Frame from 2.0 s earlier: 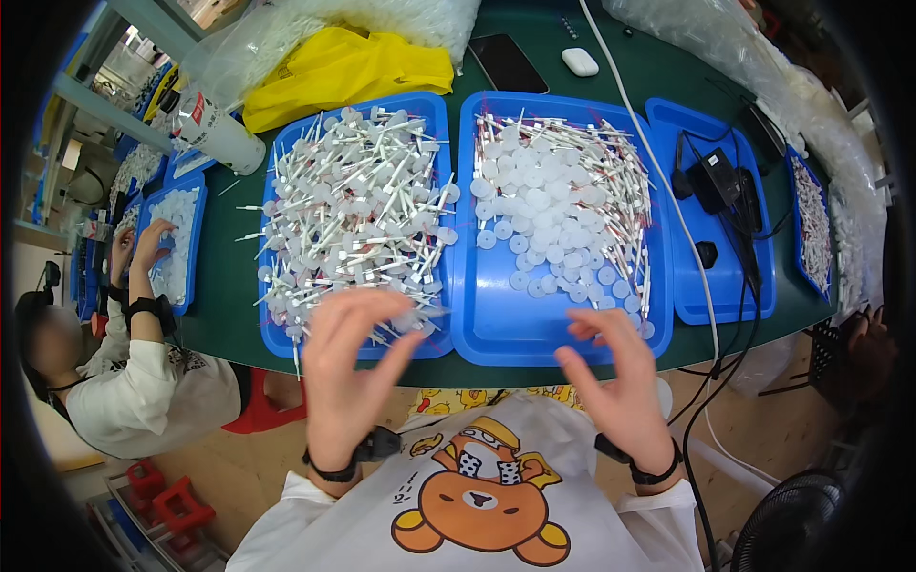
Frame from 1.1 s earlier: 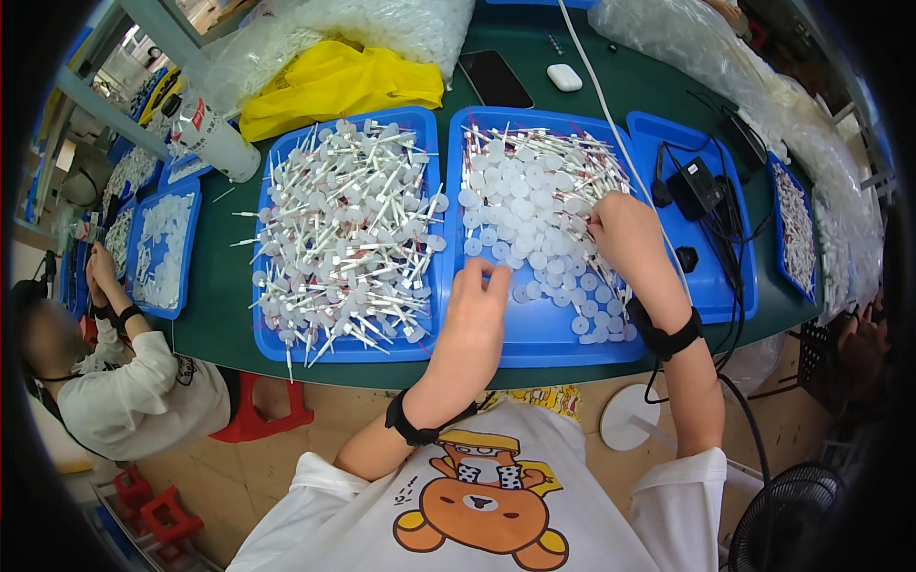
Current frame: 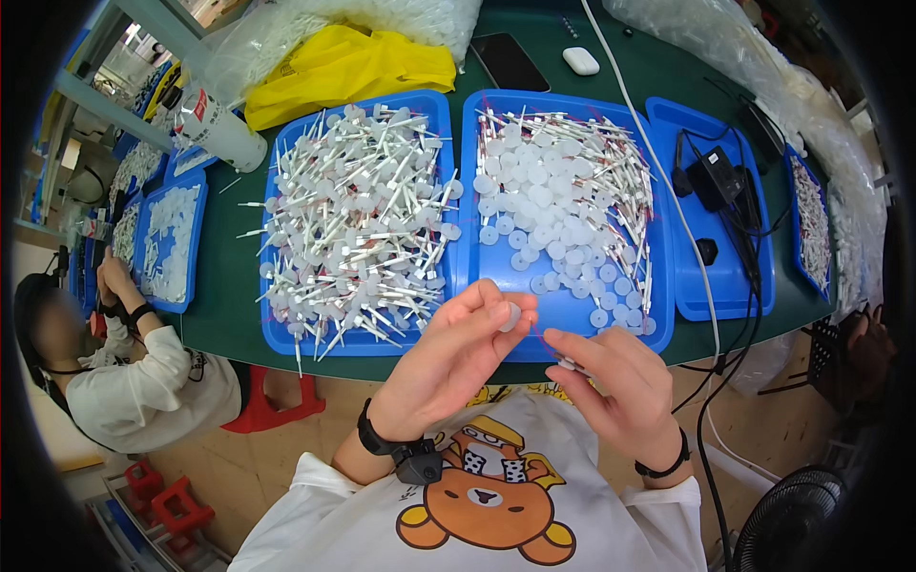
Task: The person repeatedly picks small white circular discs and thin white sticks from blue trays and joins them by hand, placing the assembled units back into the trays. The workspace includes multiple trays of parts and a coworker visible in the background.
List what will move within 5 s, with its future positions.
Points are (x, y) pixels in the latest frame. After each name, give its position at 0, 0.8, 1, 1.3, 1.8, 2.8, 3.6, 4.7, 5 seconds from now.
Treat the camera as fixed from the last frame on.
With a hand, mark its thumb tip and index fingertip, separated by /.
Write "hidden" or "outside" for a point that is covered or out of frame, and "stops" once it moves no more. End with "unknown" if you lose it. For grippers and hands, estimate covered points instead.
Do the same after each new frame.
small white disc: (510, 316) (523, 323) (526, 332) (526, 323) (526, 329) (528, 396) hidden hidden hidden
thin white stick with red wires: (568, 365) (556, 347) (555, 335) (550, 337) (548, 341) (549, 395) hidden hidden hidden
left hand: (496, 307)/(496, 310) (509, 325)/(519, 306) (522, 345)/(519, 317) (524, 342)/(517, 309) (530, 356)/(527, 315) (534, 437)/(534, 383) (398, 309)/(387, 267) (536, 322)/(544, 290) (533, 333)/(535, 286)
right hand: (552, 374)/(550, 336) (553, 368)/(551, 335) (570, 360)/(564, 324) (573, 367)/(562, 329) (558, 359)/(560, 331) (533, 410)/(537, 407) (645, 313)/(649, 305) (623, 264)/(634, 260) (628, 283)/(635, 270)

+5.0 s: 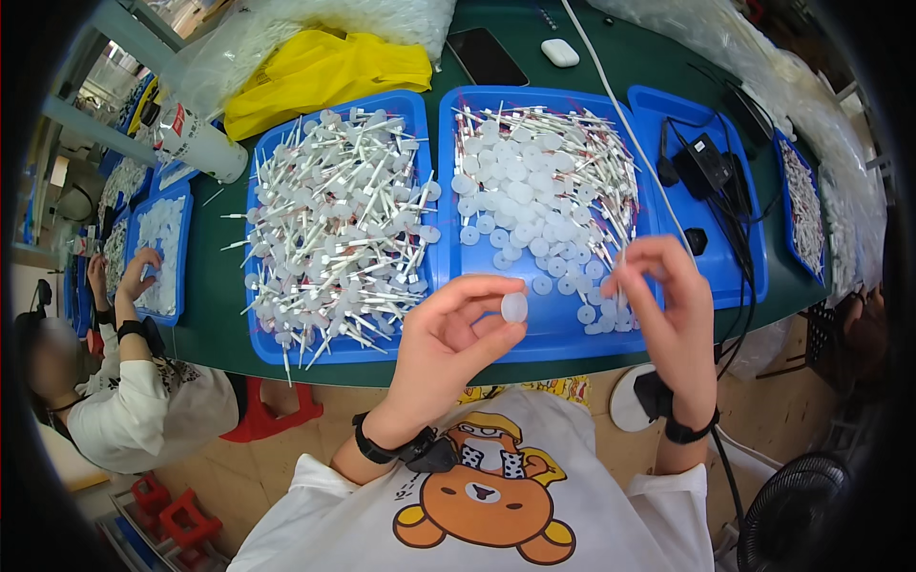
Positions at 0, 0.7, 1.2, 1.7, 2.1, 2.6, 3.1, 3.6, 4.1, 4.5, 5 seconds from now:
small white disc: (514, 307) (558, 358) (552, 347) (539, 345) (551, 354) (546, 383) (439, 344) hidden hidden hidden hidden
thin white stick with red wires: (620, 265) (643, 343) (635, 348) (592, 345) (582, 355) (565, 380) (481, 338) hidden hidden hidden hidden
pile of loose white discs and sticks: (545, 190) (545, 190) (545, 190) (545, 190) (545, 190) (545, 190) (545, 190) (545, 190) (549, 188) (546, 232) (546, 236)
left hand: (518, 334)/(518, 286) (550, 386)/(556, 334) (546, 378)/(554, 327) (537, 374)/(549, 323) (549, 384)/(565, 334) (539, 400)/(555, 364) (439, 359)/(436, 318) (508, 328)/(517, 279) (540, 319)/(527, 261) (552, 322)/(529, 251) (508, 307)/(525, 272)
right hand: (616, 279)/(622, 266) (641, 351)/(675, 313) (621, 360)/(658, 329) (574, 359)/(596, 331) (578, 368)/(598, 358) (573, 379)/(564, 395) (564, 358)/(559, 346) (619, 301)/(628, 270) (510, 153)/(528, 122) (529, 257)/(532, 210) (612, 222)/(610, 208)

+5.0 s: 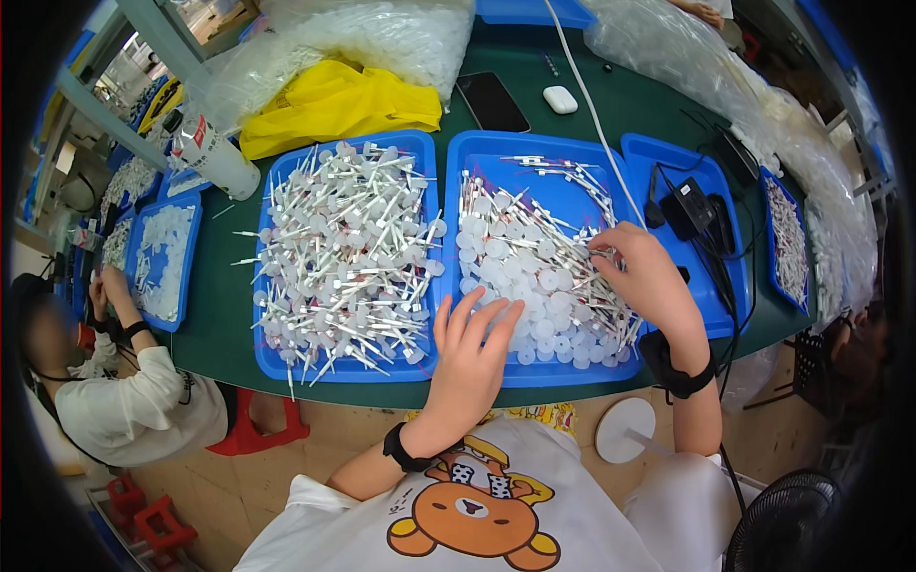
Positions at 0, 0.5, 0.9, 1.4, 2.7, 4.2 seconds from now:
small white disc: hidden (506, 336) (494, 343) (498, 342) (508, 369) (509, 386)
thin white stick with red wires: hidden hidden (560, 228) (543, 360) (531, 372) (523, 382)
left hand: (500, 338)/(518, 306) (504, 353)/(506, 316) (500, 362)/(498, 324) (488, 356)/(501, 322) (499, 383)/(501, 345) (504, 403)/(508, 374)
right hand: (598, 261)/(597, 248) (559, 228)/(560, 224) (563, 235)/(567, 229) (555, 379)/(539, 341) (543, 394)/(542, 365) (531, 394)/(528, 382)

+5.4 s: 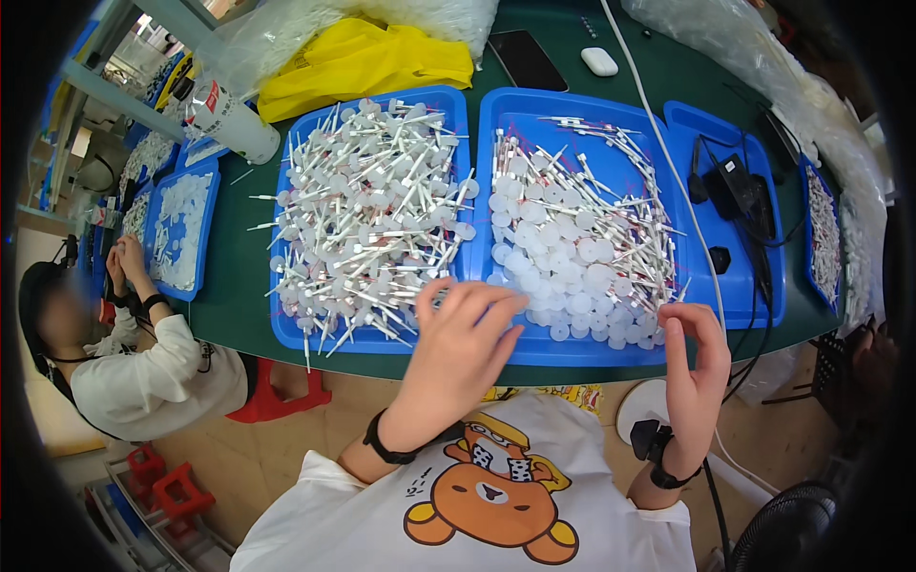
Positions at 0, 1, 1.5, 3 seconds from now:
small white disc: hidden (536, 332) (554, 363) (549, 390)
thin white stick with red wires: (676, 302) (696, 293) (663, 387) (565, 391)
left hand: (501, 326)/(512, 297) (523, 342)/(544, 316) (534, 376)/(556, 339) (539, 403)/(550, 375)
right hand: (670, 325)/(668, 314) (691, 302)/(693, 301) (649, 393)/(660, 370) (570, 398)/(575, 389)

